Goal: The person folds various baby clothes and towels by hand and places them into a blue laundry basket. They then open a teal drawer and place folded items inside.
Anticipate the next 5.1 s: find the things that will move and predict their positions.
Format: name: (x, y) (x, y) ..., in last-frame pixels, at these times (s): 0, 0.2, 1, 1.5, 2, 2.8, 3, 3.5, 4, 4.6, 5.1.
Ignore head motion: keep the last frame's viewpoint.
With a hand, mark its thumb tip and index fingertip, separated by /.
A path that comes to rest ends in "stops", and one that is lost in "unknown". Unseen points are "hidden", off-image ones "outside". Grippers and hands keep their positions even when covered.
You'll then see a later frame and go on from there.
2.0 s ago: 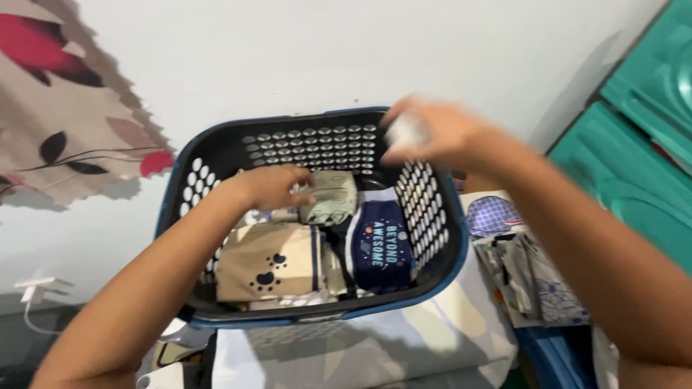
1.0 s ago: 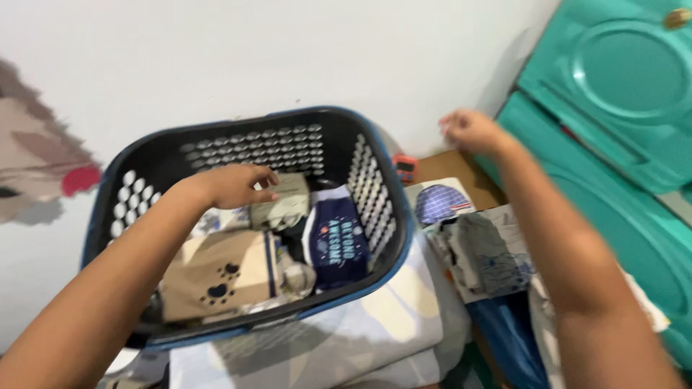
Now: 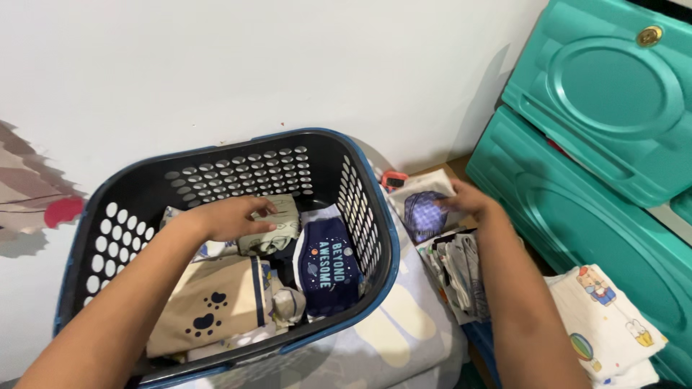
white shirt with purple plaid cap print: (425, 207) (428, 172) (192, 202) (200, 213) (207, 213) (222, 218) (182, 243) (165, 252) stops
plain white ribbed cloth: hidden hidden hidden hidden (191, 165) (122, 125) (109, 114) (123, 118) (137, 123) (187, 138) (217, 190)
left hand: (275, 227)/(272, 211) (278, 219)/(276, 208) (188, 160)/(212, 158) (197, 162)/(222, 166) (207, 180)/(218, 156) (103, 132)/(91, 99) (79, 126)/(73, 94) (99, 129)/(92, 99) (116, 130)/(111, 101) (170, 149)/(181, 117) (95, 134)/(107, 124)
right hand: (435, 206)/(429, 187) (445, 167)/(436, 144) (215, 165)/(209, 138) (226, 181)/(194, 156) (232, 180)/(229, 174) (256, 190)/(235, 180) (224, 211)/(206, 202) (212, 201)/(208, 197) (208, 224)/(199, 222) (210, 117)/(217, 101) (210, 172)/(222, 157)

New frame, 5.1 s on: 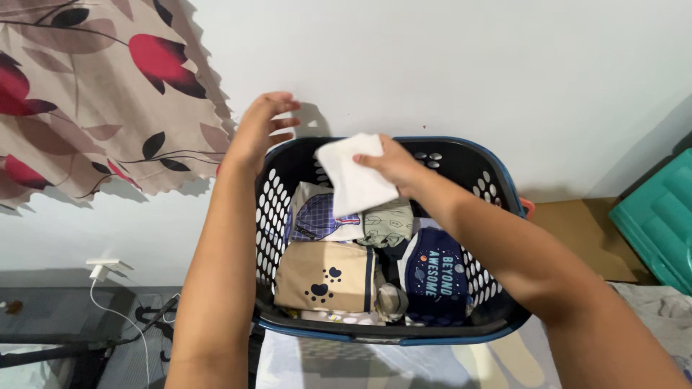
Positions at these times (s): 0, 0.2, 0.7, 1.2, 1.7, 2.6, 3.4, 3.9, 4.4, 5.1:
plain white ribbed cloth: (357, 174) (326, 180) (321, 213) (328, 216) stops
grey shirt with blue line print: (657, 316) (657, 316) (657, 316) (657, 316) (657, 316) outside (414, 215) (387, 213) (392, 220) (391, 221)
left hand: (282, 106)/(288, 99) (225, 97)/(235, 91) (245, 107)/(253, 102) (307, 119)/(313, 119) (376, 173)/(378, 169) (370, 176)/(374, 169) (370, 185)/(372, 163) (364, 173)/(362, 159) (316, 202)/(311, 209) (380, 234)/(384, 226)
right hand: (354, 156)/(362, 145) (337, 165)/(343, 158) (331, 224)/(312, 208) (353, 171)/(343, 160) (594, 288)/(587, 271) (691, 316)/(664, 290) (399, 201)/(386, 192) (379, 184)/(380, 178) (380, 230)/(367, 205) (389, 216)/(390, 211)

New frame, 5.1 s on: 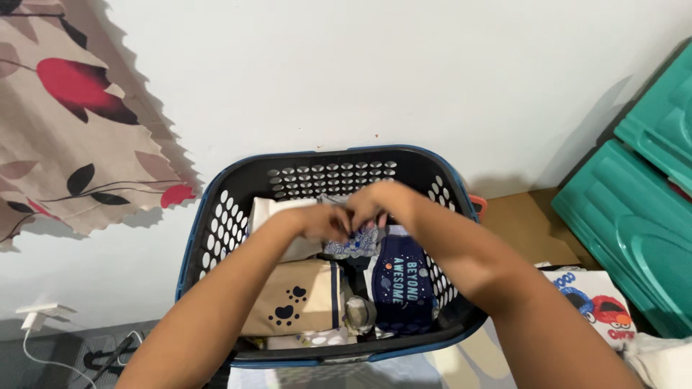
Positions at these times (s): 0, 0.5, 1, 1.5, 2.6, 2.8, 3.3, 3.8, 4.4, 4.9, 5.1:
white Elmo and Cookie Monster shirt: (589, 304) (589, 304) (589, 304) (592, 319) (468, 192) (384, 217) (319, 218) (284, 234) stops
left hand: (344, 245)/(348, 236) (340, 222)/(340, 221) (330, 196)/(328, 191) (314, 199)/(312, 196) (329, 159)/(339, 183) (333, 169)/(331, 182) (287, 131)/(292, 146) (297, 137)/(300, 144) (322, 162)/(318, 165) (340, 203)/(337, 199) (333, 211)/(331, 203)
right hand: (352, 226)/(353, 220) (347, 211)/(346, 207) (521, 211)/(520, 208) (568, 313)/(546, 276) (461, 173)/(451, 152) (380, 203)/(359, 197) (314, 191)/(303, 187) (268, 202)/(266, 198) (307, 232)/(309, 222) (526, 226)/(523, 219) (540, 281)/(529, 268)

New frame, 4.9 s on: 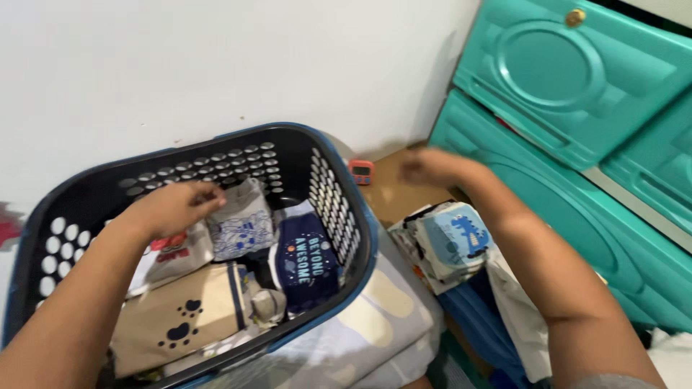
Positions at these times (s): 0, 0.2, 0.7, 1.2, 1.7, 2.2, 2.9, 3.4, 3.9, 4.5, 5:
white Elmo and Cookie Monster shirt: (171, 251) (171, 251) (171, 251) (175, 243) (158, 238) (187, 235) (290, 195) (313, 277) (309, 281) (300, 291) (298, 291)
left hand: (221, 204)/(220, 200) (219, 214)/(217, 207) (205, 215)/(203, 208) (177, 274)/(165, 216) (165, 231)/(166, 219) (212, 204)/(209, 188) (259, 247)/(264, 230) (242, 241)/(249, 223) (249, 242)/(251, 222) (245, 236)/(246, 214) (239, 240)/(241, 222)
right hand: (404, 181)/(402, 175) (427, 224)/(417, 216) (443, 234)/(429, 216) (448, 228)/(433, 209) (390, 161)/(381, 155) (211, 167)/(206, 201) (295, 175)/(284, 160) (330, 254)/(318, 248) (309, 284)/(303, 270) (275, 281)/(275, 268) (289, 309)/(284, 311)

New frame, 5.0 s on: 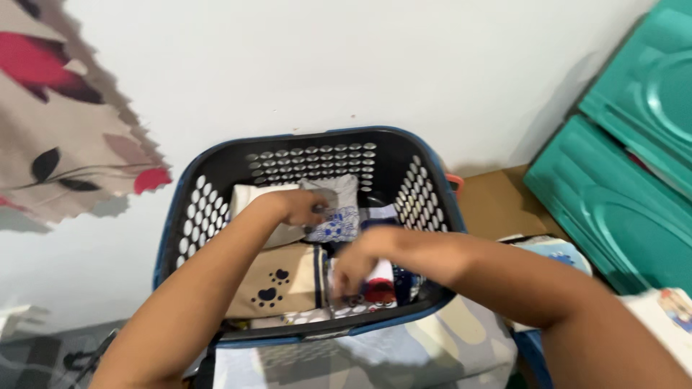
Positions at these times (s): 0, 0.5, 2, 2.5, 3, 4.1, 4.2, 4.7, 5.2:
blue dinosaur print shirt: (557, 259) (557, 259) (369, 137) (376, 205) (393, 262) (395, 253) stops
white zoo animal print garment: hidden hidden (544, 288) (544, 288) (544, 288) (544, 288) (553, 286) (554, 287) (555, 172)
left hand: (320, 224)/(324, 207) (321, 222)/(324, 205) (287, 128)/(372, 147) (355, 187)/(382, 196) (339, 175)/(341, 178) (331, 219)/(329, 201) (329, 222)/(325, 205) (330, 223)/(328, 206) (347, 180)/(341, 178)
right hand: (352, 299)/(346, 300) (517, 227)/(505, 215) (368, 88)/(366, 77) (380, 188)/(366, 179) (405, 243)/(401, 240) (521, 270)/(501, 250) (528, 282)/(501, 254) (534, 286)/(517, 259) (564, 133)/(554, 111)

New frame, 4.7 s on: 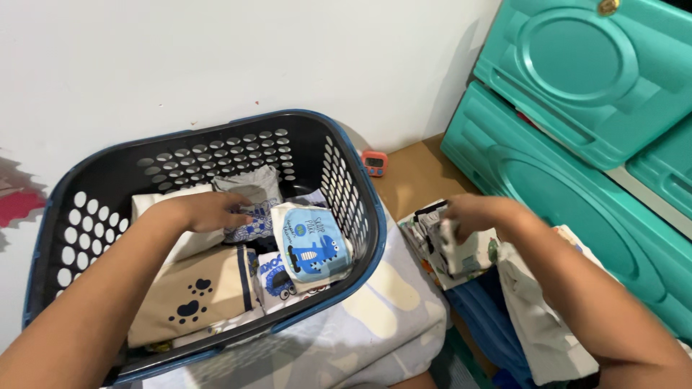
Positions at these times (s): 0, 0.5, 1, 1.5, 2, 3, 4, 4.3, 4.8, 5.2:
white zoo animal print garment: (469, 244) (434, 137) (207, 141) (242, 224) (279, 274) stops
grey garment with black mouse print: hidden (460, 231) (460, 231) (460, 231) (460, 231) (460, 231) (460, 231) (460, 231) (459, 243) (460, 186)
left hand: (250, 222)/(248, 203) (256, 174)/(254, 172) (184, 120)/(196, 110) (136, 101)/(159, 109) (169, 121)/(185, 126) (224, 163)/(218, 157) (235, 209)/(230, 198) (237, 207)/(231, 197) (236, 209)/(231, 199) (232, 195)/(230, 186)
right hand: (458, 245)/(442, 223) (450, 97)/(440, 76) (209, 127)/(208, 82) (254, 217)/(233, 208) (292, 264)/(287, 263) (277, 199)/(274, 193) (449, 236)/(437, 218) (444, 223)/(428, 198) (443, 235)/(425, 221) (484, 178)/(469, 156)

